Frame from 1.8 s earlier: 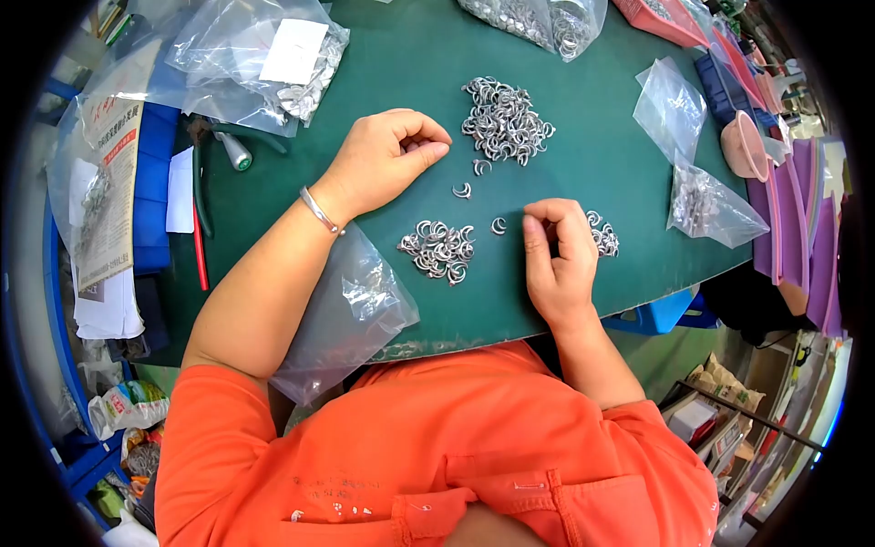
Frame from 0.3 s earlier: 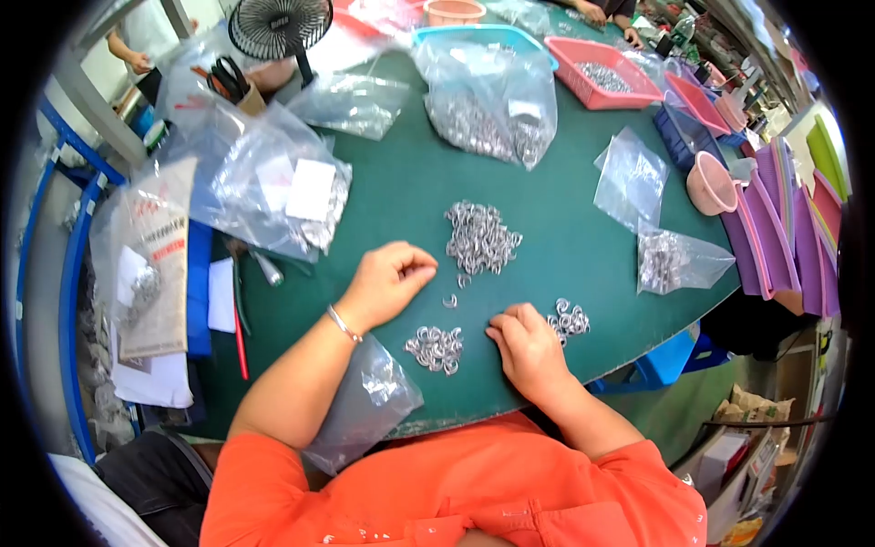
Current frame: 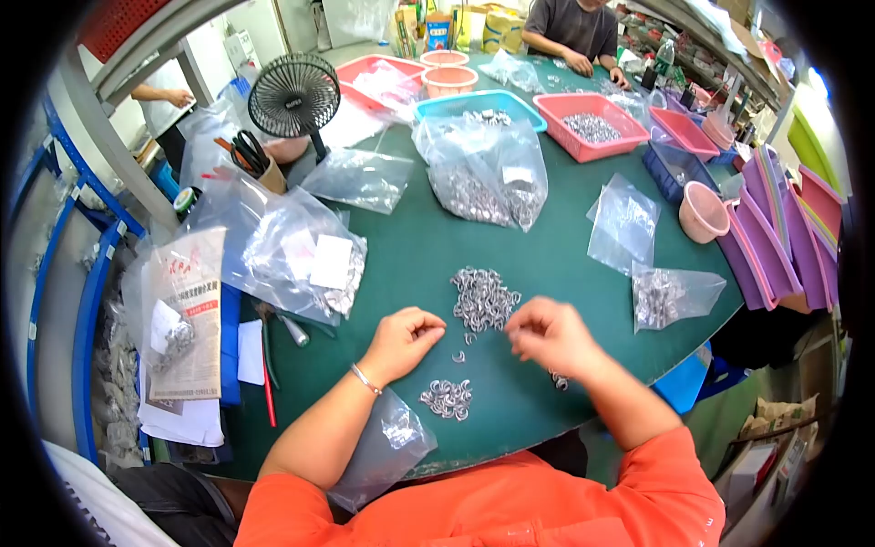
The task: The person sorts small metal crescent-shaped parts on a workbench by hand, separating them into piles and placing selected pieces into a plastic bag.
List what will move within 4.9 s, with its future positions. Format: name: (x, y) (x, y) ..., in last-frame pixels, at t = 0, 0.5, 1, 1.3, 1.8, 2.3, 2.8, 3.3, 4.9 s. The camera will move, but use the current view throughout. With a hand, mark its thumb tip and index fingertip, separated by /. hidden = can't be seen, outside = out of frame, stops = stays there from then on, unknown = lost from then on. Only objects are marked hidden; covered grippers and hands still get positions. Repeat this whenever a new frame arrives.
small metal crescent part: (507, 330) (495, 162) hidden hidden hidden hidden hidden hidden hidden
right hand: (515, 331)/(510, 323) (501, 181)/(493, 172) (484, 363)/(471, 356) (486, 367)/(474, 358) (475, 368)/(465, 364) (481, 362)/(472, 357) (481, 359)/(473, 354) stops

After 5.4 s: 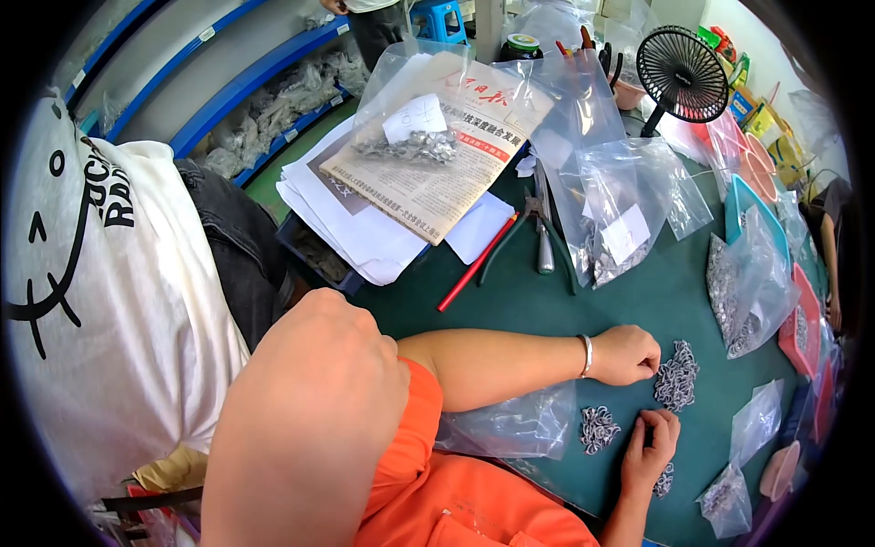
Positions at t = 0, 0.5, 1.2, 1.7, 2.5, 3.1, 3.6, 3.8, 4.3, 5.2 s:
right hand: (642, 423)/(646, 416) (654, 424)/(651, 421) (674, 419)/(677, 412) (645, 419)/(650, 413) (672, 404)/(676, 404) (673, 408)/(678, 401) (662, 415)/(668, 409) (659, 411)/(663, 407) (681, 413)/(683, 412) (676, 411)/(678, 408)

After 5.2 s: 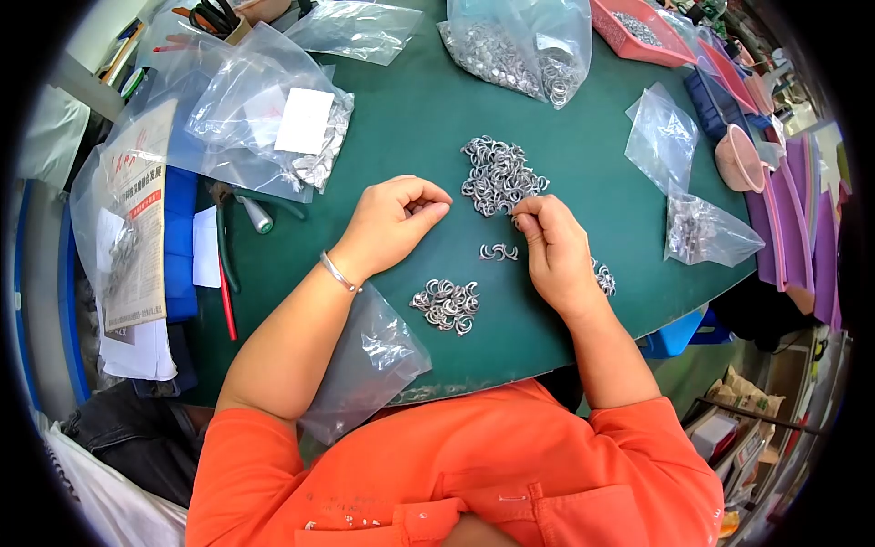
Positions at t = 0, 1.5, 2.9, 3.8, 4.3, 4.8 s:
small metal crescent part: (515, 219) (466, 214) (484, 201) (467, 221) (421, 179) hidden
left hand: (444, 209)/(443, 203) (455, 226)/(449, 219) (446, 210)/(444, 196) (458, 230)/(456, 223) (416, 187)/(416, 173) (432, 199)/(434, 186)
right hand: (522, 215)/(520, 211) (469, 221)/(466, 212) (485, 212)/(485, 200) (473, 223)/(462, 205) (495, 201)/(489, 192) (464, 215)/(462, 208)

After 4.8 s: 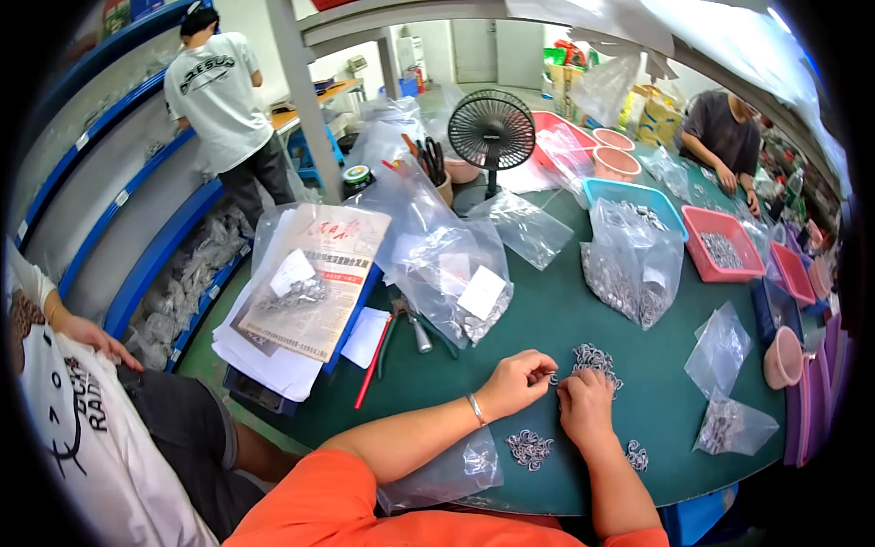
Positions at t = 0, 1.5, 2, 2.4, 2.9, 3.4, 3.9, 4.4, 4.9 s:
left hand: (546, 376)/(551, 368) (541, 412)/(546, 403) (543, 391)/(548, 386) (547, 396)/(554, 392) (547, 412)/(553, 403) (547, 405)/(556, 399) (554, 408)/(558, 403) (556, 404)/(558, 400) (549, 414)/(560, 403)
right hand: (561, 392)/(562, 387) (555, 430)/(560, 411) (583, 401)/(587, 391) (590, 406)/(593, 400) (568, 426)/(579, 417) (572, 416)/(571, 408) (568, 414)/(571, 409) (574, 411)/(576, 405) (585, 408)/(584, 404)

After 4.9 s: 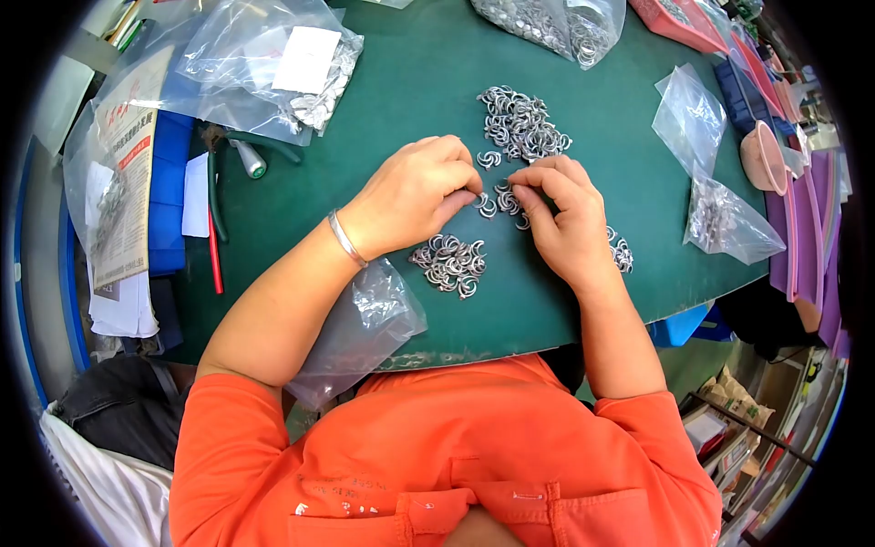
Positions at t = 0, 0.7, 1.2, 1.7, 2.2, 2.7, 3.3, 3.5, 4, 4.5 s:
clear empty plastic bag: (360, 328) (340, 337) (340, 369) (304, 295) (298, 285) (436, 368) (510, 394) (543, 393) (512, 389) (492, 388)
left hand: (467, 204)/(479, 184) (386, 101)/(379, 78) (372, 110)/(358, 82) outside unknown
right hand: (523, 187)/(519, 180) (393, 368)/(400, 318) (374, 324)/(353, 307) (372, 336)/(353, 335) (371, 342)/(354, 331) (485, 381)/(483, 399) (565, 421)/(564, 400) (639, 320)/(656, 289) (516, 234)/(510, 198) (490, 194)/(484, 189)

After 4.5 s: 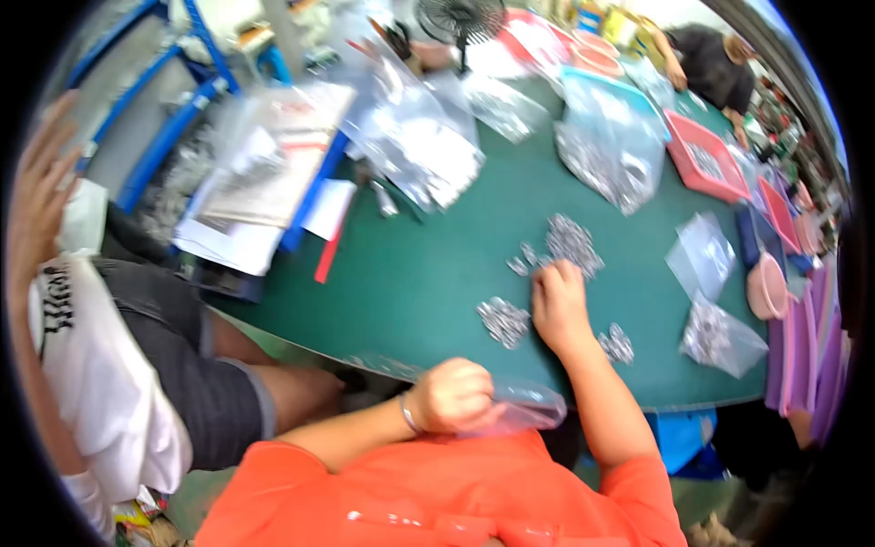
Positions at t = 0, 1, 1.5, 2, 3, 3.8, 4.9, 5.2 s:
small metal crescent part: hidden hidden (555, 265) (566, 275) (579, 284) (593, 277) stops
right hand: (541, 284)/(538, 279) (543, 254)/(536, 243) (562, 261)/(556, 256) (569, 272)/(559, 264) (586, 286)/(585, 278) (596, 276)/(593, 267) (597, 282)/(594, 272) (597, 283)/(597, 278)

